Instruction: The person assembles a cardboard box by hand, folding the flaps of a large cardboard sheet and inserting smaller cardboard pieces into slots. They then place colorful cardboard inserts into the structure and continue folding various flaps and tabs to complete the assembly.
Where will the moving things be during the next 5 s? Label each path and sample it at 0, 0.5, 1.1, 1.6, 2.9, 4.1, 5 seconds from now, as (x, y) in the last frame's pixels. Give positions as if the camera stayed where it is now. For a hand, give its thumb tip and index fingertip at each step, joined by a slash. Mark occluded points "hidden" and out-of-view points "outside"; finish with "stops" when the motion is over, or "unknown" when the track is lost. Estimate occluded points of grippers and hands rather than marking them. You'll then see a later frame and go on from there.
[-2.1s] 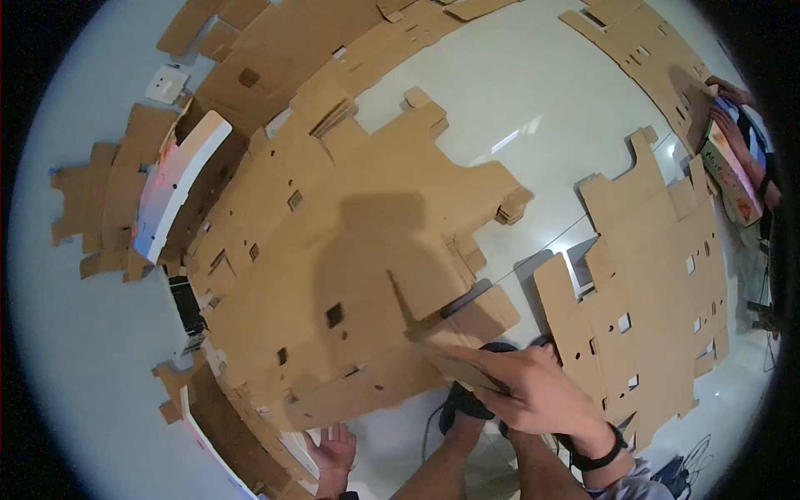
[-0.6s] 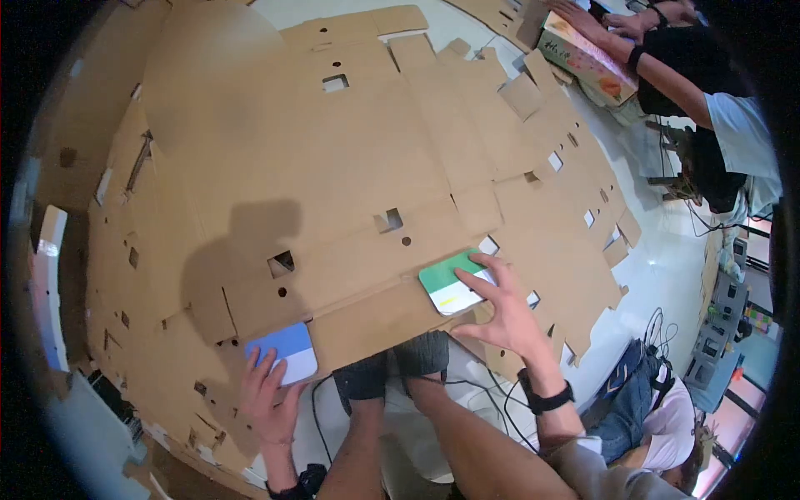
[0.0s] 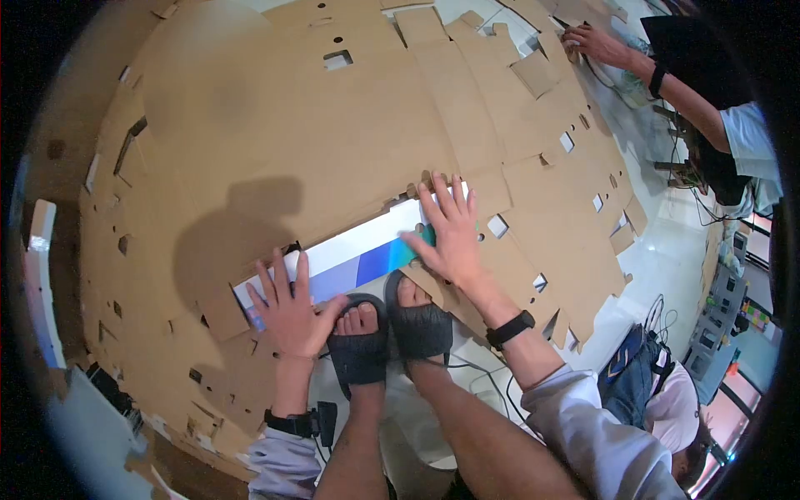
die-cut cardboard box sheet with peach print: (306, 152) (301, 162) (304, 156) (296, 134) (295, 136) (306, 141) (292, 148)
left hand: (328, 298)/(297, 254) (335, 301)/(302, 253) (328, 257)/(299, 245) (280, 174)/(263, 190) (270, 187)/(265, 200) (271, 181)/(266, 189) (207, 347)/(207, 330)
right hand: (406, 237)/(421, 188) (401, 275)/(411, 205) (379, 219)/(409, 197) (354, 121)/(368, 132) (362, 125)/(370, 130) (440, 146)/(457, 139) (417, 134)/(425, 125)

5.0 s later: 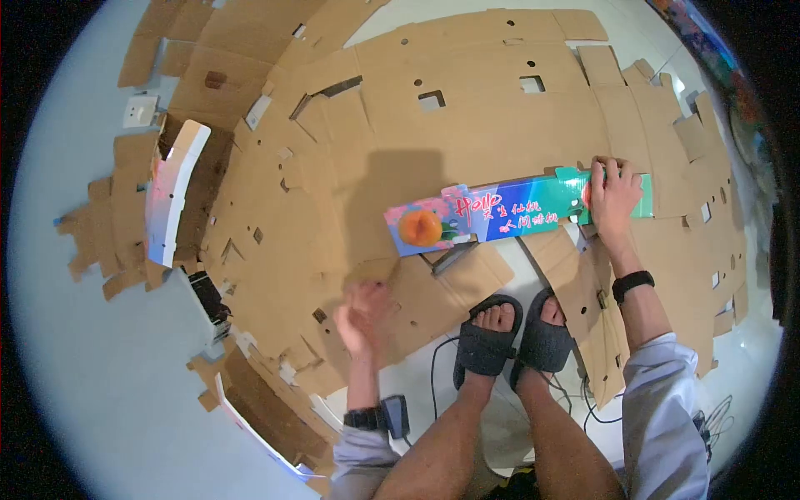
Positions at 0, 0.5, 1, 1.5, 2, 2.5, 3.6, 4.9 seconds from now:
die-cut cardboard box sheet with peach print: (481, 144) (496, 154) (503, 160) (504, 161) (504, 167) (494, 144) (499, 212) (493, 207)
left hand: (359, 294)/(361, 279) (356, 235)/(354, 229) (313, 259)/(303, 258) (338, 275)/(326, 267) (329, 294)/(333, 286) (320, 252)/(314, 245) (278, 226)/(277, 220) (400, 178)/(391, 143)
right hand: (596, 168)/(602, 162) (627, 173)/(626, 163) (695, 206)/(692, 202) (658, 216)/(668, 196) (660, 256)/(653, 261) (683, 219)/(663, 216) (659, 151)/(660, 144) (587, 115)/(599, 106)

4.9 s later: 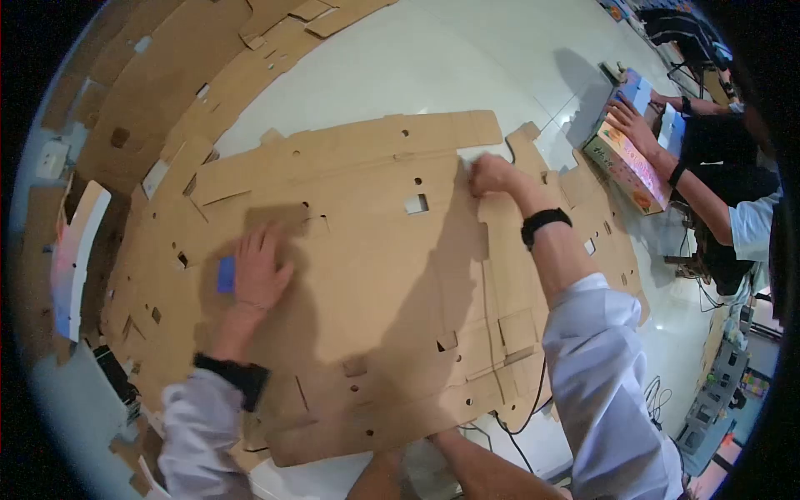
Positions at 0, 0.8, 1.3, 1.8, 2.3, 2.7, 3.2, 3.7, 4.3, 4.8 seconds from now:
die-cut cardboard box sheet with peach print: (378, 281) (355, 288) (370, 283) (374, 291) (377, 292) (385, 289) (372, 276) (383, 276) stops
left hand: (289, 265)/(280, 230) (286, 242)/(252, 227) (253, 175)/(246, 164) (292, 157)/(285, 129) (336, 210)/(327, 175) (325, 198)/(318, 174) (184, 351)/(185, 351) (176, 373)/(186, 359) (254, 373)/(247, 352) (346, 318)/(312, 298)
right hand: (467, 185)/(479, 174) (419, 167)/(429, 142) (422, 170)/(433, 147) (423, 138)/(436, 113) (423, 203)/(426, 164) (445, 193)/(464, 156) (568, 301)/(566, 297) (587, 296)/(565, 290) (540, 282)/(522, 271) (438, 295)/(470, 270)

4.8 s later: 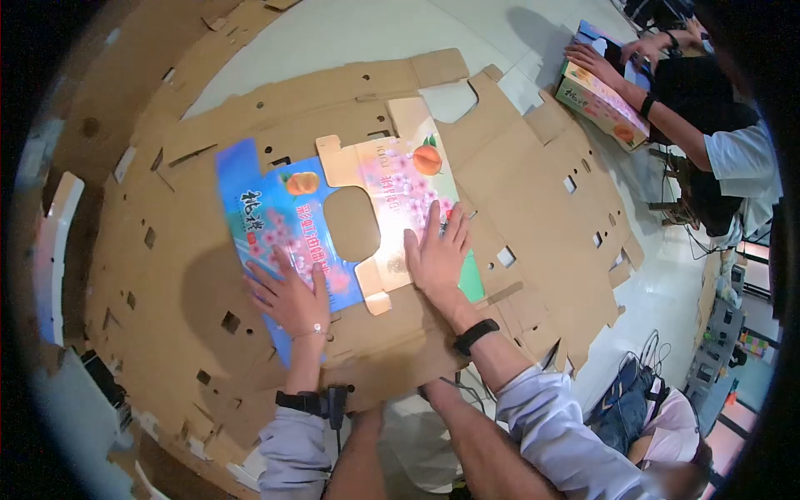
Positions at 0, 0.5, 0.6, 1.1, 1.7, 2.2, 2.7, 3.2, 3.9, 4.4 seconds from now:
die-cut cardboard box sheet with peach print: (352, 225) (346, 226) (349, 219) (350, 221) (344, 222) (554, 221) (534, 219) (539, 213) (549, 148) (549, 148)
left hand: (314, 269)/(276, 249) (297, 259)/(244, 236) (281, 263)/(230, 237) (250, 271)/(213, 246) (183, 327)/(198, 323) (413, 203)/(416, 204) (428, 264)/(409, 241) (411, 251)/(399, 234) (243, 431)/(238, 432) (272, 436)/(274, 428)
right hand: (410, 236)/(441, 206) (428, 216)/(467, 185) (432, 215)/(471, 187) (468, 198)/(475, 190) (518, 233)/(512, 238) (618, 331)/(620, 328) (620, 345)/(618, 343) (625, 354)/(635, 347) (336, 307)/(337, 266) (312, 332)/(314, 319)

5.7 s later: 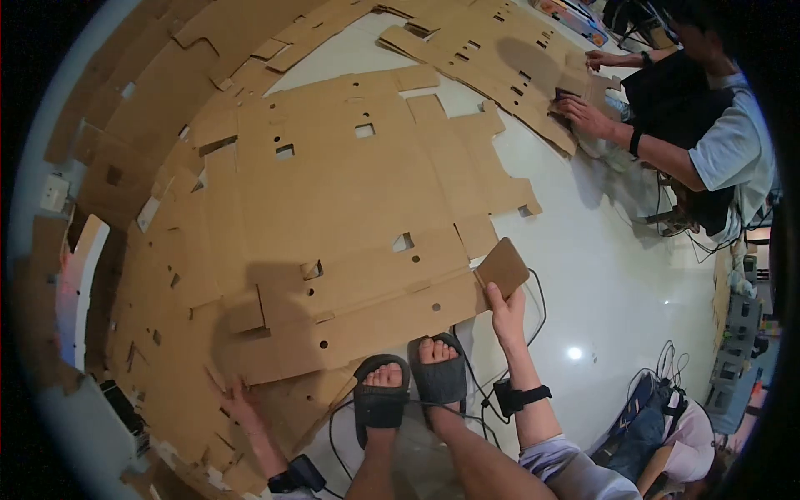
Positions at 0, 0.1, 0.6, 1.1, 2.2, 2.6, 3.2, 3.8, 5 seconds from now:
die-cut cardboard box sheet with peach print: (344, 194) (344, 195) (336, 198) (336, 235) (344, 248) (346, 250) (343, 247) (351, 241) (339, 247)
left hand: (234, 376)/(210, 364) (230, 371)/(206, 357) (319, 371)/(311, 339) (309, 351)/(294, 328) (342, 352)/(330, 325) (349, 339)/(331, 329) (357, 322)/(322, 315) (325, 275)/(316, 282) (311, 278)/(304, 274)
right hand: (491, 283)/(492, 273) (487, 292)/(487, 277) (454, 332)/(441, 298) (442, 314)/(446, 282) (408, 330)/(409, 301) (387, 330)/(408, 297) (377, 302)/(406, 290) (475, 222)/(478, 221) (447, 272)/(466, 263)

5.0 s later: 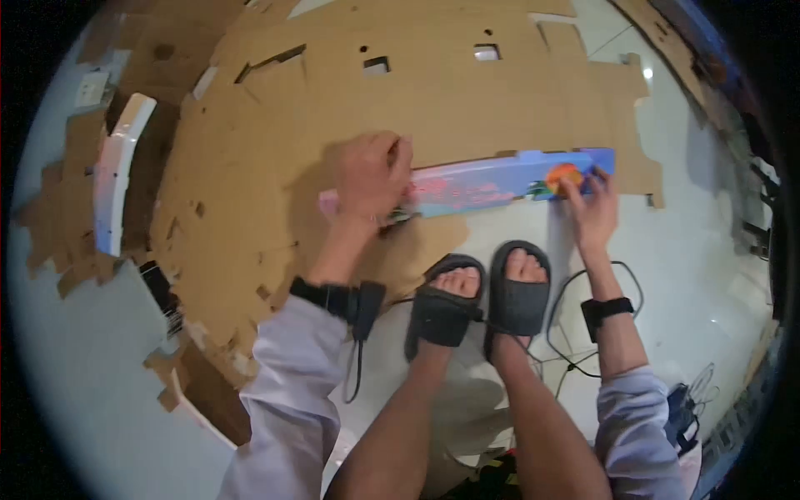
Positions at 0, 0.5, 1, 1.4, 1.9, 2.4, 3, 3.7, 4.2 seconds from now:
die-cut cardboard box sheet with peach print: (438, 119) (436, 128) (439, 124) (465, 126) (474, 120) (478, 168) (468, 200) stops
left hand: (401, 140)/(392, 136) (295, 277)/(295, 264) (314, 206)/(307, 183) (238, 244)/(238, 242) (250, 256)/(252, 248) (246, 294)/(240, 279) (263, 114)/(256, 116) (307, 174)/(307, 153) (267, 104)/(275, 115)
right hand: (565, 180)/(586, 177) (576, 221)/(599, 191) (575, 221)/(594, 193) (663, 194)/(667, 188) (664, 159)/(657, 163) (667, 240)/(662, 247) (616, 90)/(618, 86) (608, 136)/(614, 119) (572, 54)/(568, 66)

